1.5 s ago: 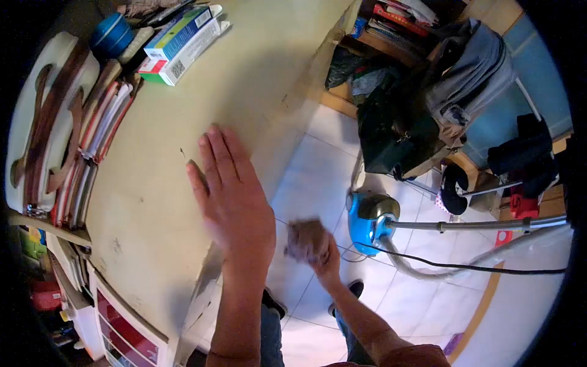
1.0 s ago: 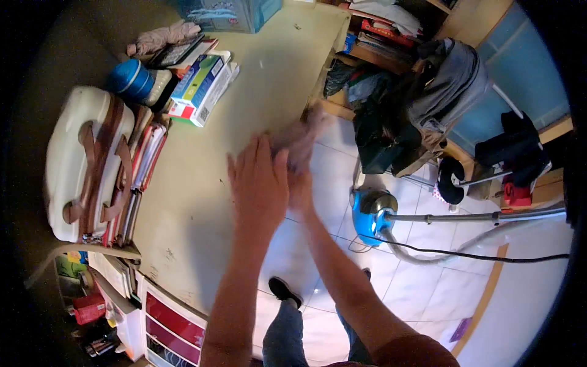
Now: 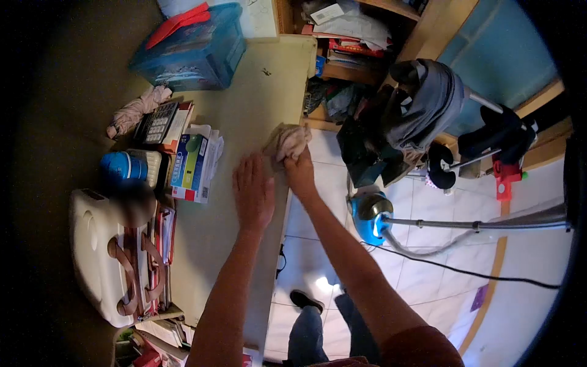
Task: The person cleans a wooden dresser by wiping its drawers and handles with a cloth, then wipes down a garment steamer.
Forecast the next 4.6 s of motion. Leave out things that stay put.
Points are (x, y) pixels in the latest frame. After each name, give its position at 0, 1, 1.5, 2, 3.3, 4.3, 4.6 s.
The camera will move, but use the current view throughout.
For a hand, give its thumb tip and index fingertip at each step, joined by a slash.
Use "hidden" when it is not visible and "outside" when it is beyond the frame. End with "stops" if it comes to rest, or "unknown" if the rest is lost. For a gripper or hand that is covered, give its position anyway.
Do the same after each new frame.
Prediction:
crumpled pinkish-brown cloth: (287, 142) (294, 120) (302, 55) (314, 61) (294, 168) (299, 122) (297, 141)
left hand: (270, 178)/(256, 157) (277, 142)/(263, 124) (295, 75)/(285, 59) (286, 75)/(283, 57) (311, 107)/(321, 99) (302, 120)/(303, 118) (303, 119)/(304, 116)
right hand: (287, 159)/(294, 143) (290, 135)/(301, 114) (300, 65)/(312, 55) (309, 64)/(314, 61) (296, 165)/(294, 162) (297, 121)/(296, 122) (298, 140)/(296, 135)

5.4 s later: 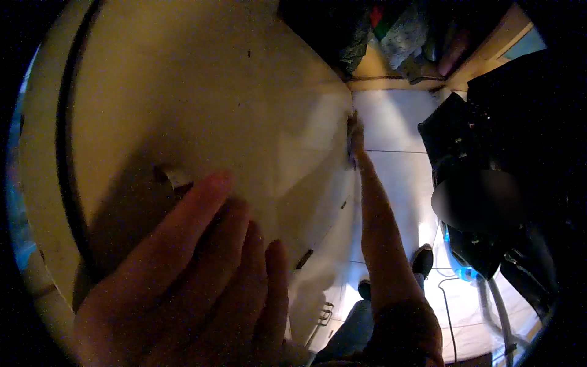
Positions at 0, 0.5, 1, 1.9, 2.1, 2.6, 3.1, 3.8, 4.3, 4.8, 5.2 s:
crumpled pinkish-brown cloth: (353, 136) (352, 209) (304, 1) outside (300, 0) (324, 289) outside hidden hidden hidden hidden
left hand: (255, 262)/(284, 204) (258, 336)/(361, 241) (278, 309)/outside (101, 297)/(23, 211) (104, 315)/(22, 218) unknown
right hand: (341, 120)/(344, 116) (349, 240)/(350, 206) (271, 48)/(289, 22) (281, 7)/(272, 28) (282, 18)/(282, 30) (307, 300)/(315, 276) outside unknown

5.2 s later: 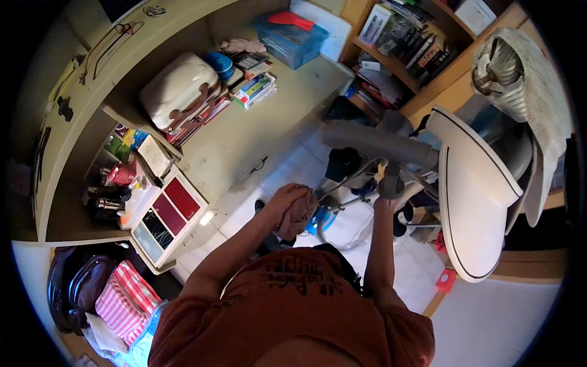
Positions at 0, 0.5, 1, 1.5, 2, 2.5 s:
crumpled pinkish-brown cloth: (297, 214) (266, 174) (262, 148) (288, 124) (303, 119) (302, 114)
blue garment steamer with pole and hose: (321, 219) (297, 167) (295, 120) (319, 116) stops
left hand: (305, 190)/(308, 190) (272, 150)/(276, 153) (264, 126)/(268, 129) (287, 107)/(290, 110) (301, 101)/(303, 105) (297, 97)/(301, 98)
right hand: (386, 170)/(389, 171) (383, 121)/(379, 135) (373, 74)/(364, 86) (377, 67)/(373, 73) (370, 74)/(375, 71) (365, 74)/(372, 74)

